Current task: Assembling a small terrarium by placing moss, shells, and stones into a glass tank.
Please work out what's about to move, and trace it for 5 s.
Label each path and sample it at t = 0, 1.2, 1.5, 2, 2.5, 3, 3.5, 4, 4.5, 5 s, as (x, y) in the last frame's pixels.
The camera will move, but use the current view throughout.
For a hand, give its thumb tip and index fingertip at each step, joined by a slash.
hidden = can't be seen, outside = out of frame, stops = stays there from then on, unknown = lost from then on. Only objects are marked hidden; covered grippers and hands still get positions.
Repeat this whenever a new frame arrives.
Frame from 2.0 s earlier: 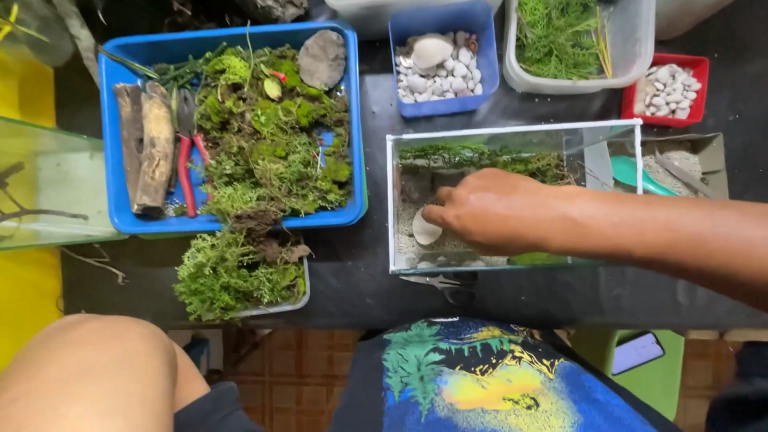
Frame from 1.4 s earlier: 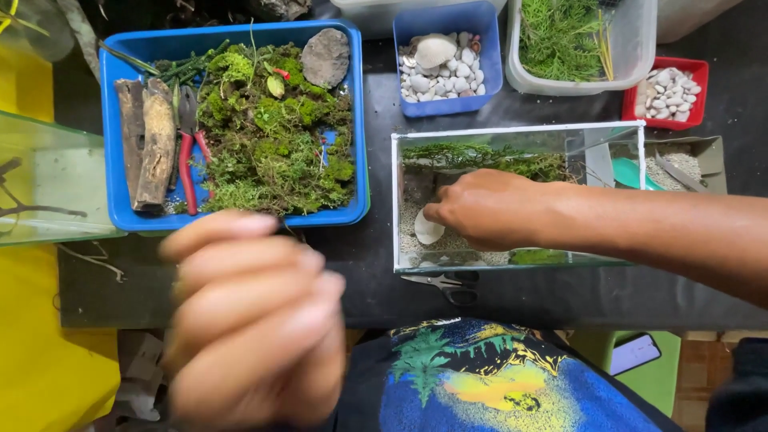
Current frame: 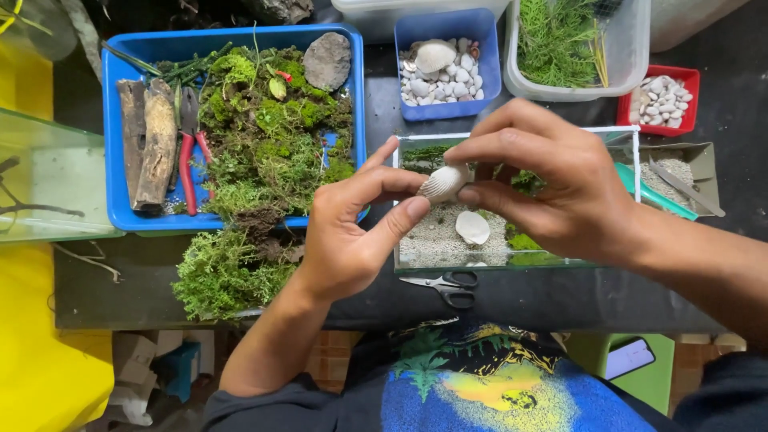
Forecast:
white ribbed clam shell: (444, 182) (415, 226) (417, 246) (417, 243) stops
white round clam shell: (473, 227) hidden hidden hidden hidden hidden (447, 209) (459, 191) (455, 172) (424, 231)
left hand: (429, 203)/(430, 192) (408, 220)/(408, 208) (411, 224)/(411, 212) (415, 223)/(413, 212) (414, 218)/(416, 209) (408, 212)/(417, 207) (429, 221)/(432, 198) (445, 208)/(442, 189) (449, 198)/(440, 171) (406, 199)/(408, 192)
right hand: (457, 201)/(450, 159) (433, 226)/(426, 215) (434, 231)/(415, 230) (439, 225)/(428, 212) (463, 224)/(459, 226) (465, 233)/(483, 232) (465, 212)/(448, 210) (479, 194)/(452, 170) (456, 208)/(456, 148) (442, 247)/(422, 211)

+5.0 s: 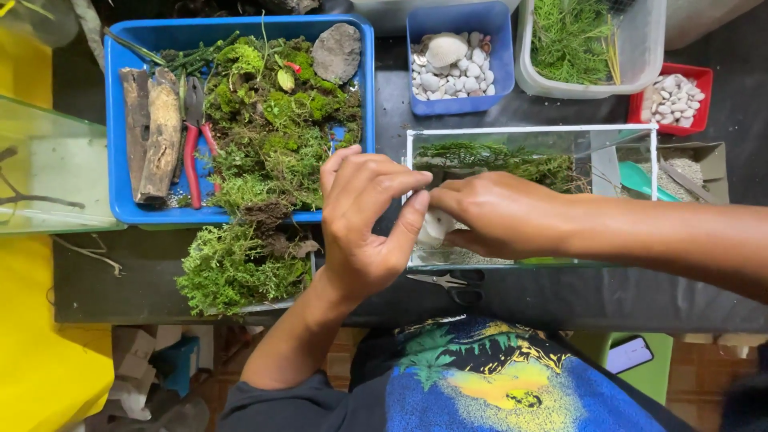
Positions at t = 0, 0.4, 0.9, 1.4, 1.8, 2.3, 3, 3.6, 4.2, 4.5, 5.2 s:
right hand: (451, 242)/(431, 205) (438, 238)/(444, 213) (423, 224)/(453, 217) (428, 213)/(458, 215) (452, 241)/(448, 239) (488, 240)/(478, 239) (489, 236)/(486, 239) (508, 243)/(458, 229) (663, 172)/(668, 160) (620, 202)/(618, 197) (577, 194)/(569, 181)

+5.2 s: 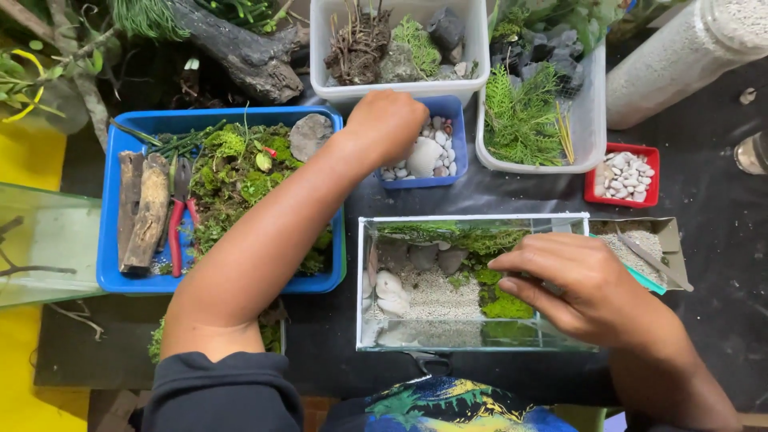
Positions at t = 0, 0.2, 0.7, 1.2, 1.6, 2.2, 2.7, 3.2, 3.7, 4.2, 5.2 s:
large cream snail shell: (424, 156) (424, 156) (424, 156) (424, 156) (424, 156) (424, 156) (429, 163) (423, 159) (432, 193) (433, 286) hidden
left hand: (392, 129)/(405, 135) (403, 134)/(412, 141) (404, 146)/(413, 146) (402, 129)/(411, 137) (420, 133)/(435, 132) (408, 128)/(427, 127) (424, 164)/(439, 139) (439, 147)/(430, 141) (459, 149)/(474, 127) (475, 221)/(480, 195) (408, 276)/(430, 252)
right hand: (502, 284)/(496, 270) (498, 284)/(491, 268) (496, 285)/(489, 267) (496, 284)/(488, 266) (495, 286)/(487, 266) (494, 283)/(487, 262) (492, 286)/(485, 263) (493, 284)/(488, 265) (531, 243)/(552, 212) (479, 273)/(483, 203) (397, 315)/(397, 306)

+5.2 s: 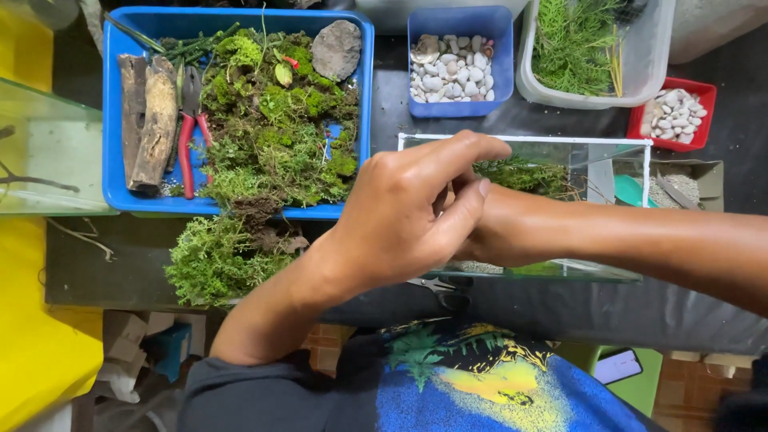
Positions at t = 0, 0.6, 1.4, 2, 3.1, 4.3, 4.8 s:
left hand: (472, 185)/(501, 157) (466, 189)/(490, 163) (469, 180)/(490, 157) (470, 183)/(491, 163) stops
right hand: (436, 240)/(435, 233) (443, 207)/(443, 202) (473, 194)/(473, 192) (470, 200)/(472, 198) (471, 199)/(475, 197) stops

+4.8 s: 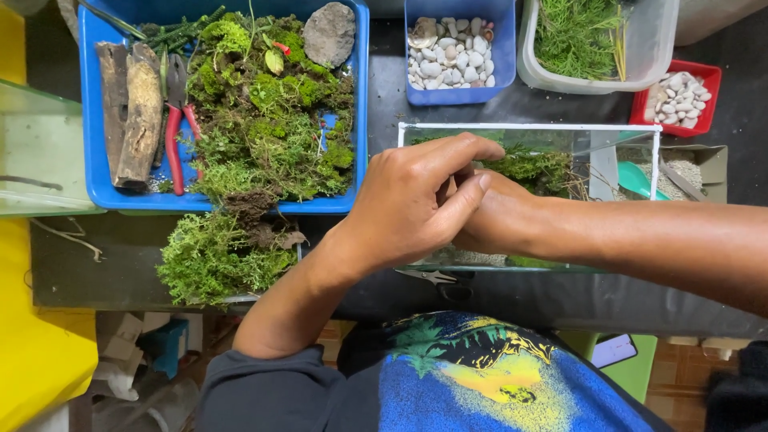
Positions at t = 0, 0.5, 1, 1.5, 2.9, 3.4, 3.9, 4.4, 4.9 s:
teal plastic scoop: (638, 181) (638, 181) (638, 181) (638, 181) (638, 181) (641, 189) (641, 191) (693, 195) (648, 208)
left hand: (475, 180)/(497, 159) (476, 181)/(496, 159) (475, 180)/(497, 158) (471, 181)/(496, 158) (489, 176)/(505, 162) (495, 159)/(505, 145) (496, 159)/(503, 146) stops
right hand: (471, 191)/(478, 189) (471, 190)/(478, 188) (472, 189)/(480, 188) (474, 187)/(482, 186) (642, 211)/(628, 198) (670, 192)/(674, 183) (655, 210)/(668, 207) (734, 206)/(729, 200) (671, 206)/(668, 204)

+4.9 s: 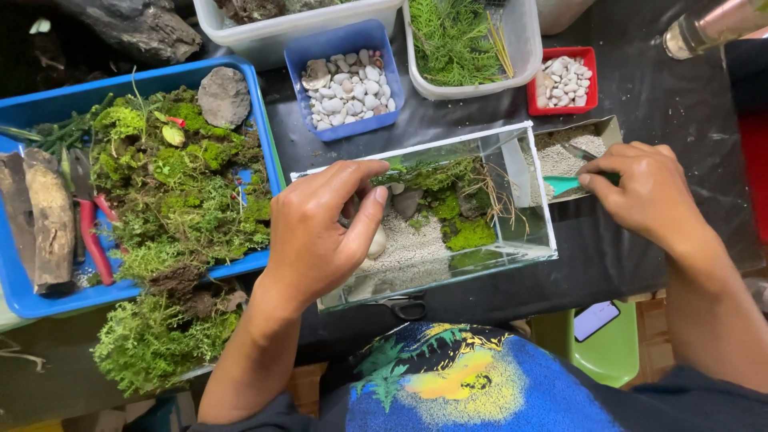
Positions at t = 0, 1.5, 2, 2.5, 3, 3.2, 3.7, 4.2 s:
teal plastic scoop: (569, 184) (606, 156) (616, 134) (409, 243) (380, 246) hidden hidden hidden
left hand: (380, 189)/(385, 175) (374, 187)/(383, 171) (348, 182)/(369, 166) stops
right hand: (587, 178)/(586, 176) (627, 155)/(621, 146) (635, 133)/(606, 124) (438, 231)/(414, 220) (400, 236)/(391, 239) (409, 240)/(408, 244) (410, 239)/(414, 245) (417, 216)/(414, 219)

